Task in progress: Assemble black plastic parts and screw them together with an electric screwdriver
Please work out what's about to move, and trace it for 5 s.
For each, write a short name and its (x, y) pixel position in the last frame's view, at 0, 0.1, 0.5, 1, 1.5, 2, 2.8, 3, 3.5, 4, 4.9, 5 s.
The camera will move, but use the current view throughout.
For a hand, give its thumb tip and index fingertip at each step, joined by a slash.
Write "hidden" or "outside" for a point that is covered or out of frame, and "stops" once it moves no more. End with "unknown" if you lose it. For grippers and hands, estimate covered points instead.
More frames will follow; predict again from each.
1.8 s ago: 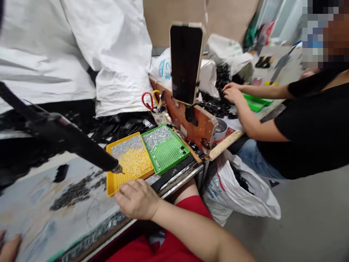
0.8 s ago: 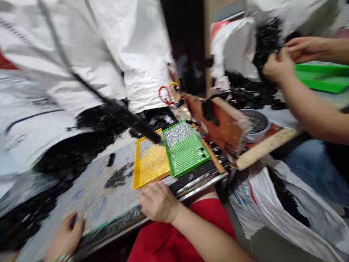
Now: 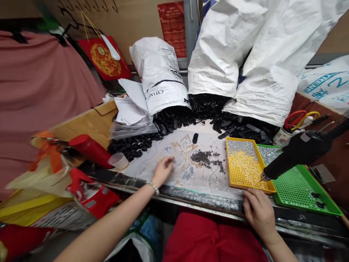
black oval plastic housing: hidden hidden hidden (184, 136) (183, 162) (184, 168) (184, 170) (185, 172) (184, 171) (176, 155) stops
black plastic clamp arms with knobs: hidden hidden hidden hidden hidden hidden hidden hidden hidden (214, 123) (194, 175) (190, 171)
left hand: (170, 161)/(174, 156) (172, 148)/(174, 144) (187, 121)/(188, 119) (182, 135)/(181, 132) (186, 160)/(187, 157) (178, 162)/(184, 158) (181, 161)/(186, 159) (180, 162)/(186, 161) (182, 161)/(186, 160) (176, 149)/(174, 144) (195, 177)/(194, 172) (193, 172)/(192, 168)
right hand: (244, 197)/(242, 192) (244, 198)/(241, 192) (246, 198)/(241, 194) (244, 200)/(241, 193) (226, 149)/(223, 149) (199, 122)/(199, 120) (212, 110)/(210, 109) (208, 113)/(206, 114) (210, 115)/(209, 115) (213, 120)/(215, 119) (206, 179)/(205, 183) (211, 170)/(208, 171)

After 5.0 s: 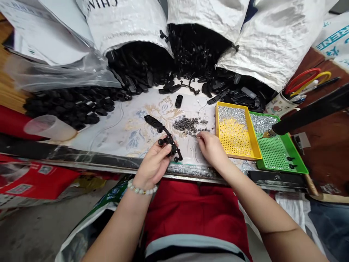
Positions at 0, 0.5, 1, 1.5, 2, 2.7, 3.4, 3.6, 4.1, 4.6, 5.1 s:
black plastic clamp arms with knobs: (171, 144) (178, 140) (194, 147) (194, 146) (194, 147) (193, 148) (194, 145) (196, 147) (179, 142) (163, 142) (164, 141)
left hand: (175, 145)/(173, 140) (181, 142)/(181, 139) (197, 145)/(194, 137) (197, 146)/(195, 139) (197, 147)/(195, 139) (196, 147)/(195, 140) (197, 149)/(195, 142) (199, 150)/(198, 144) (176, 143)/(173, 136) (163, 141)/(163, 136) (163, 142)/(163, 138)
right hand: (197, 142)/(194, 143) (198, 141)/(196, 142) (204, 140)/(200, 139) (203, 138)/(200, 143) (204, 140)/(202, 141) (201, 143)/(198, 145) (200, 144)/(197, 143) (203, 143)/(200, 145) unknown

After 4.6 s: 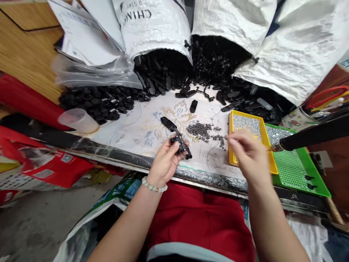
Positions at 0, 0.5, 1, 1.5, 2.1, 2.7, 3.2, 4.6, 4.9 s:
black plastic clamp arms with knobs: (182, 145) (182, 144) (183, 141) (184, 143) (183, 142) (191, 141) stops
flat black oblong plastic cover: (227, 108) (227, 107) (226, 107) (226, 107) (208, 111) stops
left hand: (182, 143)/(181, 139) (181, 145)/(181, 141) (181, 142)/(181, 139) (183, 143)/(182, 139) (180, 143)/(178, 137) (193, 143)/(190, 138) stops
right hand: (230, 145)/(225, 144) (217, 113)/(213, 115) (205, 102)/(203, 103) (230, 111)/(226, 106) (215, 114)/(205, 107) (219, 139)/(215, 143) (217, 141)/(210, 138) (207, 149)/(204, 150) (207, 149)/(202, 151)

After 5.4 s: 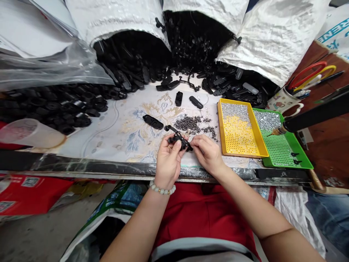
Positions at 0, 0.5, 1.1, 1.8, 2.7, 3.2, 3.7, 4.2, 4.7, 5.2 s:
black oval plastic housing: (153, 122) (153, 122) (153, 122) (153, 122) (176, 142) (182, 141) (182, 142) (184, 142) (186, 146) (190, 149)
black plastic clamp arms with knobs: (179, 139) (177, 138) (189, 144) (193, 144) (201, 142) (200, 142) (199, 141) (197, 141) (195, 144) (196, 144)
left hand: (182, 141)/(176, 136) (180, 141)/(175, 135) (187, 143)/(185, 132) (189, 141)/(184, 132) (179, 140)/(179, 136) (184, 142)/(174, 127) (186, 148)/(176, 127) (188, 149)/(179, 128) (191, 151)/(185, 133) (195, 153)/(189, 136)
right hand: (194, 146)/(189, 148) (193, 148)/(189, 148) (190, 147)/(190, 146) (193, 146)/(191, 152) (198, 145)/(197, 142) (196, 147)/(196, 143) stops

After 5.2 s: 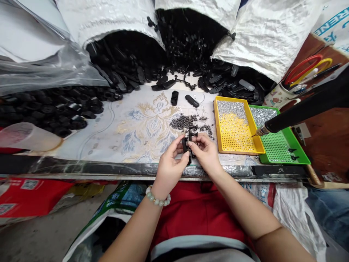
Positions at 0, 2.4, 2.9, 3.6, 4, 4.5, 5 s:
black oval plastic housing: (186, 148) (193, 142) (176, 144) stops
black plastic clamp arms with knobs: (191, 143) (191, 148) (179, 145) (175, 142) stops
left hand: (189, 152)/(184, 135) (191, 147)/(189, 139) (178, 139)/(174, 137) (177, 138)/(171, 138) (179, 140)/(175, 136) (181, 145)/(176, 136) (180, 141)/(177, 137)
right hand: (189, 143)/(191, 144) (185, 148)/(192, 146) (187, 157)/(189, 151) (189, 162)/(185, 161) (187, 163)/(181, 154) (187, 160)/(181, 150) (189, 162)/(182, 153)

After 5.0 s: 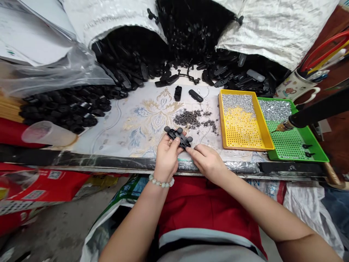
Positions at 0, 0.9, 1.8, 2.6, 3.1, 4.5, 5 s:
black oval plastic housing: (178, 138) (175, 137) (177, 139) (176, 140) (178, 144) (171, 139) (174, 142)
black plastic clamp arms with knobs: (179, 135) (175, 135) (178, 137) (177, 138) (184, 148) (174, 135) (172, 136)
flat black oblong plastic cover: (196, 95) (196, 95) (196, 95) (189, 106) (177, 136) (172, 140) (177, 143)
left hand: (182, 136)/(180, 132) (180, 134)/(179, 131) (180, 136)/(177, 132) (173, 133)/(176, 128) (182, 143)/(181, 135) (166, 135)/(167, 130) (168, 139)/(167, 134)
right hand: (192, 157)/(185, 149) (189, 159)/(183, 146) (197, 137)/(190, 134) (196, 95)/(191, 95) (174, 132)/(168, 138) (195, 148)/(186, 138) (187, 151)/(188, 145)

